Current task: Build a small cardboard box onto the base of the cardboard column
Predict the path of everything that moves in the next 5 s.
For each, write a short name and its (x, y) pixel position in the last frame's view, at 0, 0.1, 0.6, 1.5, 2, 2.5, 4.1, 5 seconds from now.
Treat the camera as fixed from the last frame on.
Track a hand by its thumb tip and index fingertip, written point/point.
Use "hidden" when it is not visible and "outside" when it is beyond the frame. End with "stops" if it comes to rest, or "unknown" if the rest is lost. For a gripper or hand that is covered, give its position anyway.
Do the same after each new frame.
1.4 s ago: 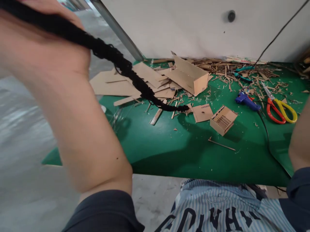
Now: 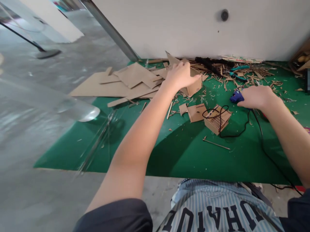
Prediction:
tall folded cardboard column: (186, 76) (187, 74) (183, 64) (203, 62) (205, 54) (204, 65) (208, 62) (208, 62)
length of black string: (220, 119) (220, 119) (220, 119) (220, 119) (220, 119) (220, 119) (238, 101) (216, 42)
blue glue gun: (237, 97) (237, 97) (247, 76) (247, 79) (246, 84) stops
left hand: (201, 76)/(193, 69) (200, 81)/(191, 77) (198, 88)/(201, 88) (217, 99)/(211, 101) (214, 76)/(210, 71) (196, 68)/(203, 64) (240, 82)/(244, 71) (185, 48)/(182, 39)
right hand: (239, 102)/(243, 98) (241, 104)/(243, 99) (252, 83)/(253, 79) (247, 88)/(249, 86) (253, 102)/(246, 100) (249, 88)/(245, 88) (239, 64)/(239, 51) unknown

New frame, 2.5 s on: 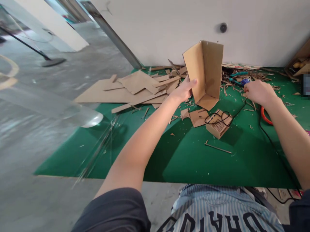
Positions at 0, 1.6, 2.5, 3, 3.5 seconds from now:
length of black string: (223, 119) (239, 106) (218, 53) (207, 73) (215, 107)
left hand: (198, 75)/(204, 71) (240, 88)/(243, 78) (189, 58)/(186, 51) (195, 71)/(193, 75) (208, 89)/(209, 93)
right hand: (249, 93)/(244, 93) (238, 72)/(238, 61) unknown

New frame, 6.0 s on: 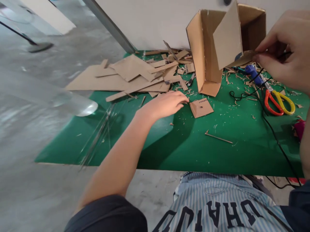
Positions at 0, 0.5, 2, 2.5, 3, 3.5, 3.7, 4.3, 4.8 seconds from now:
small cardboard box: (240, 35) (228, 75) (224, 96) stops
flat printed cardboard piece with hole: (201, 108) (205, 108) (212, 87) (215, 81) (206, 84) (208, 86) (208, 84) (192, 77) (192, 77)
length of black string: (242, 95) (240, 100) (242, 106) (242, 106) (242, 106) (242, 106) (242, 106) hidden hidden
red and yellow scissors: (275, 99) (275, 99) (275, 99) (275, 99) (272, 98) (287, 80) (294, 71) (233, 94) (230, 96)
left hand: (183, 105)/(188, 103) (200, 107)/(200, 111) (205, 97)/(208, 95) (207, 91)/(205, 81) (207, 88)/(204, 84) (207, 91)/(200, 94) (206, 86)/(197, 91) (195, 82)/(187, 81) (196, 85)/(187, 82)
right hand: (263, 54)/(259, 55) (242, 82)/(242, 85) (210, 102)/(206, 92) (212, 90)/(204, 92) (278, 104)/(284, 103) unknown

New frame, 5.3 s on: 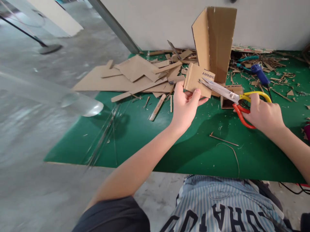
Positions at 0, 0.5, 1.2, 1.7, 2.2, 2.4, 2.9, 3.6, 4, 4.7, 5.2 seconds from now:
right hand: (239, 108)/(251, 102) (236, 109)/(251, 104) (240, 109)/(248, 107) (240, 110)/(249, 109) (234, 111)/(246, 104) (235, 109)/(247, 103) (235, 109)/(248, 104) (241, 110)/(250, 109) (240, 110)/(249, 109) (236, 111)/(247, 106) (234, 112)/(246, 109)

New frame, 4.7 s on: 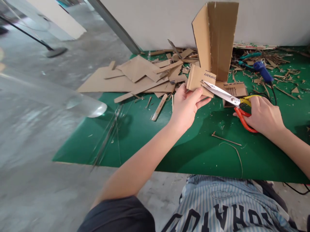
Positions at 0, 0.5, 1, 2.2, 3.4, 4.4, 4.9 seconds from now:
right hand: (238, 109)/(250, 105) (237, 111)/(249, 108) (235, 113)/(248, 110) (233, 115)/(248, 107) (233, 113)/(247, 111) (233, 117)/(248, 107) (235, 112)/(250, 110)

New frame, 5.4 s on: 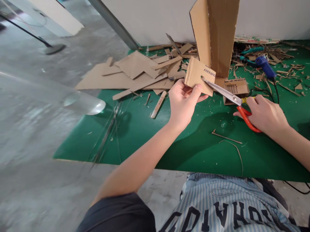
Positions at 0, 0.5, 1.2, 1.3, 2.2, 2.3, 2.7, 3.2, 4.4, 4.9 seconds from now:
right hand: (237, 109)/(250, 107) (234, 113)/(249, 108) (234, 112)/(250, 105) (235, 111)/(251, 105) (237, 111)/(251, 108) (237, 111)/(251, 109) (233, 114)/(249, 110) (234, 116)/(250, 107) (232, 113)/(249, 110) (233, 112)/(248, 111)

